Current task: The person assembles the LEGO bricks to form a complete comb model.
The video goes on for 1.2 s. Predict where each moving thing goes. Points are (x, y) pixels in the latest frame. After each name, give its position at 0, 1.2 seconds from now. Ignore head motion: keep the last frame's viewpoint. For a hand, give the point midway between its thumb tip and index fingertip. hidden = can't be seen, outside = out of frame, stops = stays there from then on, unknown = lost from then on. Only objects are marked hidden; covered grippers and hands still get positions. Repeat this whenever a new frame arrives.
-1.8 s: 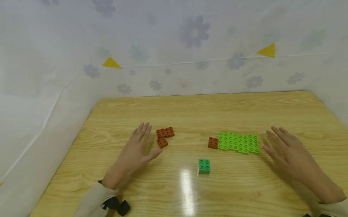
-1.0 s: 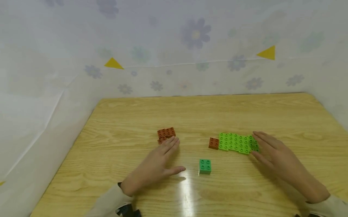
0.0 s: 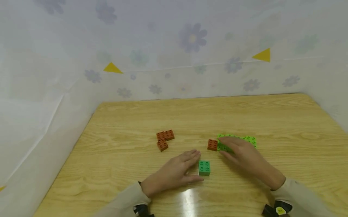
dark green square brick: (204, 168) (201, 161)
right hand: (221, 146) (214, 147)

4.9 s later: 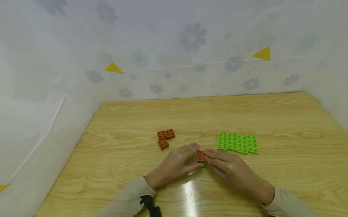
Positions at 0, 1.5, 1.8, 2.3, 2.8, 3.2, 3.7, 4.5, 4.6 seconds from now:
lime green rectangular brick: (252, 144) (257, 140) (260, 138) (257, 138) (254, 137) (250, 135) (247, 135) (244, 136) (244, 135)
right hand: (209, 163) (255, 143) (261, 141) (260, 140) (257, 139) (252, 138) (251, 138) (247, 139) (247, 139)

